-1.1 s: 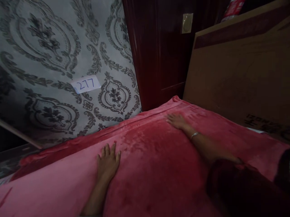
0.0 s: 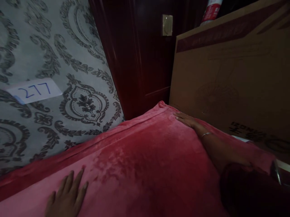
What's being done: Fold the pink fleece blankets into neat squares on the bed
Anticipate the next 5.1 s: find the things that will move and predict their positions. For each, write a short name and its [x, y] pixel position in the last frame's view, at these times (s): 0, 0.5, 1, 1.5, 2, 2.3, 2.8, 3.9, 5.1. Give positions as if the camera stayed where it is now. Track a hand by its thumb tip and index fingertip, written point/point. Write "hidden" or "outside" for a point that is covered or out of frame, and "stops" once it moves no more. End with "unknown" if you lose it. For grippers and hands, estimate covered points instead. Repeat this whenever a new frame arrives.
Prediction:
left hand: [83, 186]/[81, 169] [82, 182]/[81, 169] [120, 213]/[124, 186] outside/[151, 215] outside outside outside [119, 209]/[113, 184] [125, 168]/[120, 153]
right hand: [175, 117]/[172, 114] [169, 119]/[167, 115] [168, 154]/[162, 142] [205, 132]/[199, 125] unknown

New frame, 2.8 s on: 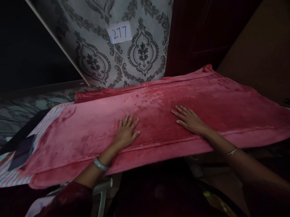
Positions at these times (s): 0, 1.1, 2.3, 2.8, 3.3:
left hand: [139, 131]/[138, 119] [158, 112]/[153, 104] [163, 98]/[158, 92] [126, 98]/[124, 95] [136, 99]/[133, 94]
right hand: [175, 120]/[171, 111] [159, 106]/[157, 101] [170, 96]/[169, 91] [169, 96]/[169, 92] [175, 91]/[172, 89]

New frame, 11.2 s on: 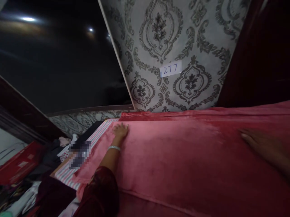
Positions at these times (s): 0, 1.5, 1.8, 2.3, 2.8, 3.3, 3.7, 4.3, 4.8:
left hand: [128, 125]/[124, 123] [182, 132]/[175, 125] [161, 127]/[155, 122] [156, 126]/[150, 121] [157, 123]/[152, 118] [164, 128]/[161, 122] stops
right hand: [243, 135]/[237, 133] [240, 133]/[234, 128] [240, 133]/[233, 129] [239, 132]/[233, 128] [239, 132]/[234, 127] [234, 128]/[232, 123] [170, 131]/[170, 122] [233, 127]/[230, 121] [217, 127]/[217, 120]

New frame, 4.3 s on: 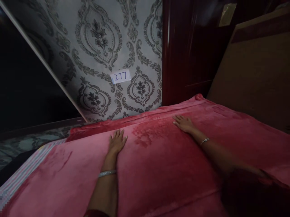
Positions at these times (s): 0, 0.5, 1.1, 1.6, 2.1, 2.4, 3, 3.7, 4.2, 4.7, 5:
left hand: [126, 137]/[123, 131] [125, 136]/[123, 130] [121, 134]/[123, 130] [122, 134]/[123, 131] [121, 133]/[123, 130] [127, 134]/[126, 128] [148, 153]/[147, 140] outside/[169, 195] outside/[164, 199] outside/[175, 203] outside/[155, 204]
right hand: [173, 122]/[171, 118] [164, 125]/[164, 119] [138, 145]/[135, 135] [158, 123]/[159, 118] [126, 192]/[111, 176] [145, 171]/[138, 153] [176, 154]/[168, 140] [208, 181]/[190, 167] [193, 198]/[177, 179] outside/[162, 188] [183, 216]/[163, 199]

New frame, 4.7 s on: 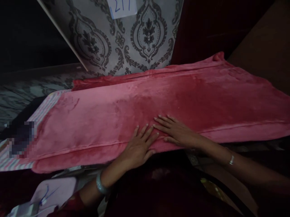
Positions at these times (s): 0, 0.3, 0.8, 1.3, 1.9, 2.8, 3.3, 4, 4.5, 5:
pink fleece blanket: [156, 105] [156, 105] [156, 105] [156, 105] [156, 105] [156, 105] [156, 105] [149, 109] [156, 108] [157, 108]
left hand: [156, 151]/[160, 134] [141, 147]/[146, 132] [120, 149]/[121, 135] [86, 145]/[89, 135] [71, 146]/[72, 139] [27, 162]/[23, 160] [35, 157]/[35, 160] [11, 137]/[12, 141] [113, 137]/[116, 133] [126, 134]/[131, 127]
right hand: [162, 141]/[153, 125] [164, 138]/[152, 130] [145, 146]/[133, 135] [115, 124]/[109, 116] [98, 123]/[94, 115] [81, 135]/[77, 127] [71, 142]/[65, 134] [73, 123]/[72, 122] [106, 96]/[102, 102] [121, 91]/[120, 83]

